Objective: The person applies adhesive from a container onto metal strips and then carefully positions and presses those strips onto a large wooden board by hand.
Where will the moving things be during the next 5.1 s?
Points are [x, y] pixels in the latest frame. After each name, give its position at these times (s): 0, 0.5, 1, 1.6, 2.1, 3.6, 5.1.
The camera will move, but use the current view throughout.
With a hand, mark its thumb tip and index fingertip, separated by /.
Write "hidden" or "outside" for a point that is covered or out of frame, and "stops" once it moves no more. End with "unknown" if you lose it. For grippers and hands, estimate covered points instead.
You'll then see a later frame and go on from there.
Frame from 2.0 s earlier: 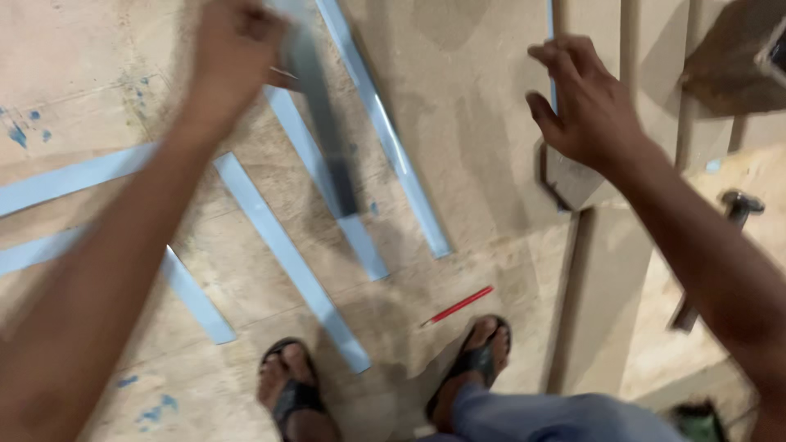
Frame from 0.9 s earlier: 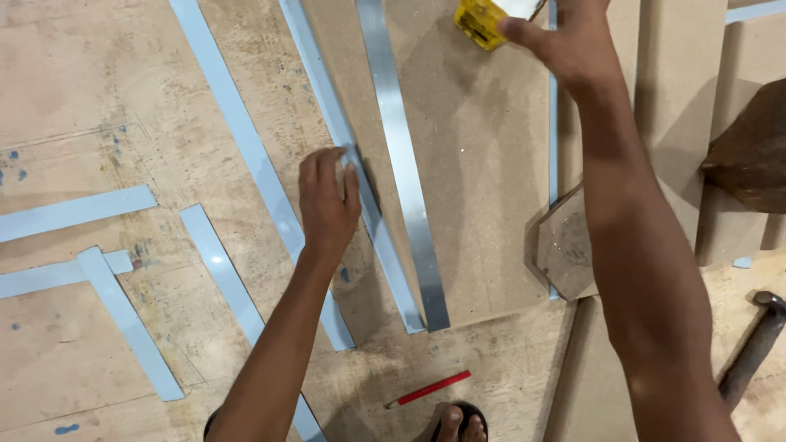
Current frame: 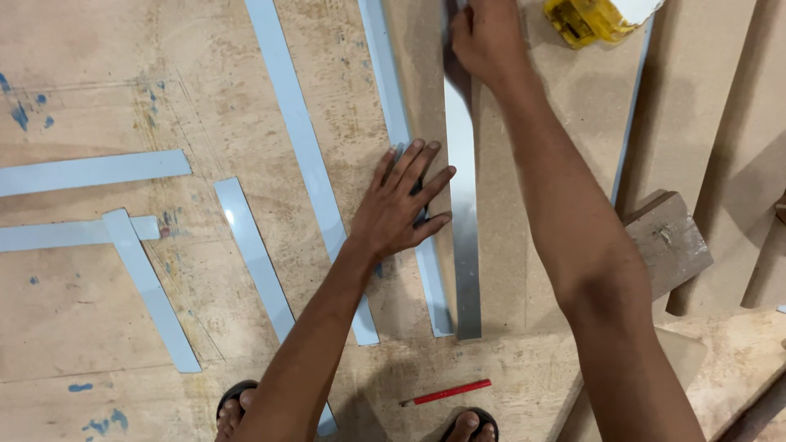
left hand: [451, 219]/[452, 171] [452, 216]/[450, 168] [454, 221]/[452, 175] [449, 215]/[444, 166] [442, 209]/[449, 169] [440, 199]/[459, 165] [437, 200]/[454, 165]
right hand: [464, 14]/outside [474, 34]/[468, 19] [486, 110]/[459, 71] [480, 176]/[462, 137] [482, 218]/[469, 181] unknown

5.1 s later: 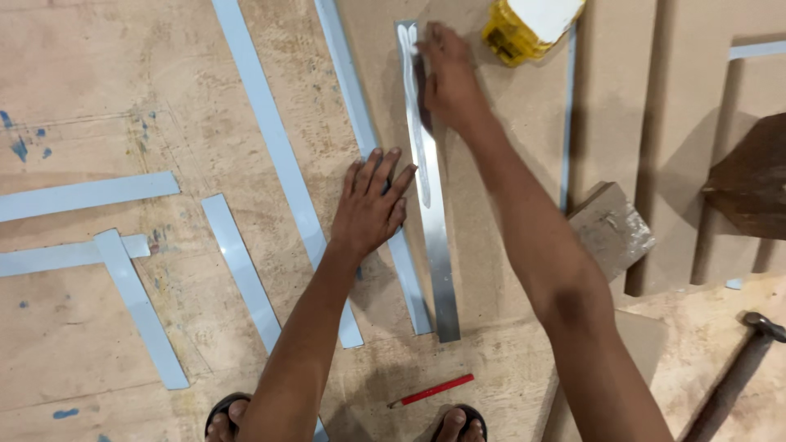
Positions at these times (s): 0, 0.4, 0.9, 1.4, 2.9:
left hand: [400, 199]/[411, 166] [402, 197]/[414, 163] [401, 197]/[413, 164] [400, 196]/[414, 165] [405, 184]/[418, 152]
right hand: [442, 73]/[418, 43] [439, 141]/[428, 105] [452, 203]/[433, 164] [450, 242]/[442, 202] unknown

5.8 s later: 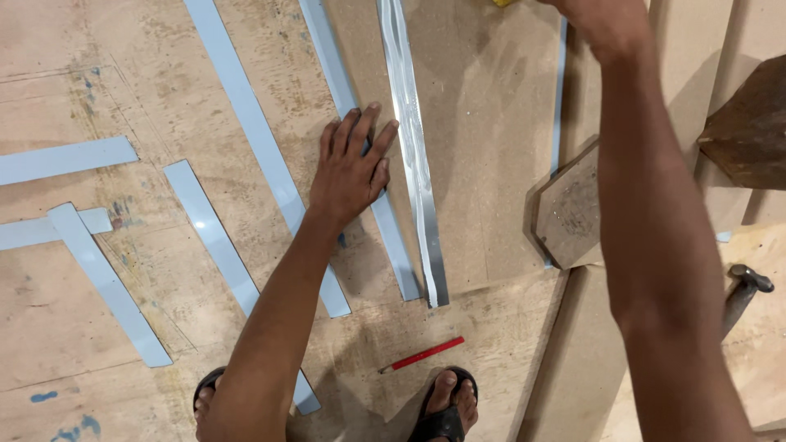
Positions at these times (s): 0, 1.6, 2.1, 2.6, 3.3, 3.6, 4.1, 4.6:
left hand: [382, 160]/[393, 122] [390, 168]/[384, 162] unknown

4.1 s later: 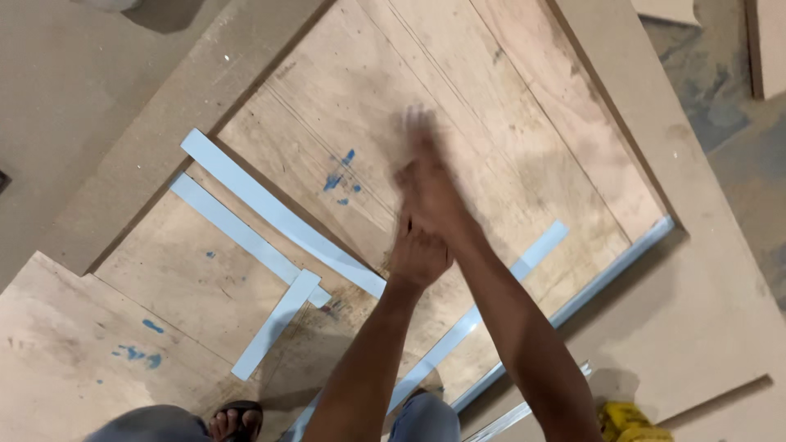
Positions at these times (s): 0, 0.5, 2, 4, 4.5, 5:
light blue strip with shiny gray back: [518, 413] [518, 413] [518, 413] [518, 413] outside outside
left hand: [453, 239]/[442, 213] [457, 252]/[452, 217] [468, 244]/[467, 205] [456, 160]/[426, 134] [493, 388]/[508, 380] [556, 434]/[546, 436]
right hand: [413, 156]/[448, 111] [360, 107]/[367, 58] [551, 220]/[531, 179] outside outside outside

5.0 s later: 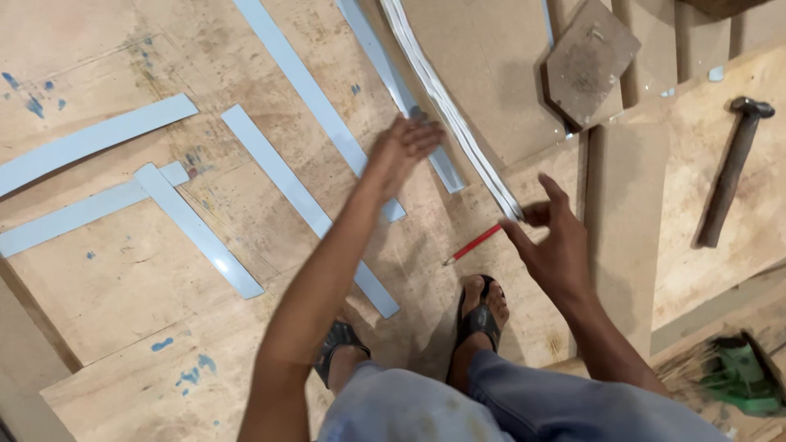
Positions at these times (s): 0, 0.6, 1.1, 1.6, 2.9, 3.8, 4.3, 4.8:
light blue strip with shiny gray back: [432, 83] [279, 66] hidden hidden outside outside outside outside
left hand: [400, 108]/[426, 115] outside unknown
right hand: [503, 223]/[544, 175] [510, 205]/[543, 128] outside unknown

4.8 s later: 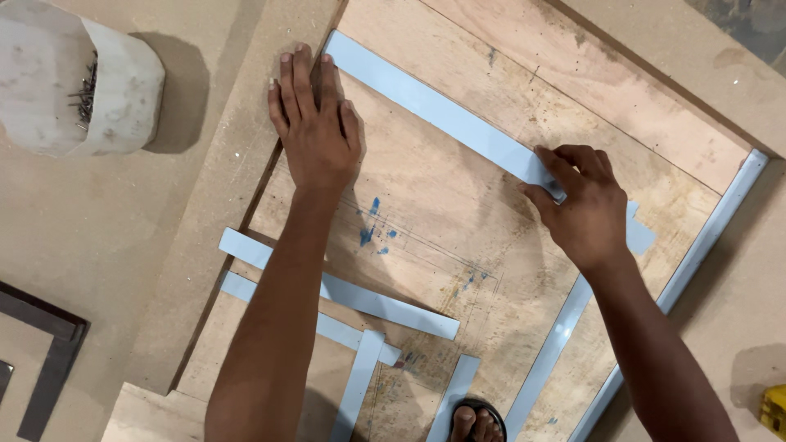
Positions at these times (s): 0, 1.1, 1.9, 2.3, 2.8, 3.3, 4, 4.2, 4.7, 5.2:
left hand: [344, 104]/[323, 56] [364, 101]/[345, 54] [376, 96]/[359, 49] [374, 95]/[356, 48] [370, 93]/[352, 45] [347, 95]/[326, 44] [324, 90]/[302, 40] [324, 91]/[302, 41] [334, 93]/[313, 44] [350, 96]/[343, 49]
right hand: [527, 187]/[540, 151] [540, 176]/[560, 159] [549, 176]/[572, 158] [546, 176]/[575, 150] [541, 172]/[570, 147] [523, 163]/[550, 131] [370, 117]/[356, 66] [351, 103]/[333, 51] [347, 89]/[328, 29] [579, 246]/[608, 205]

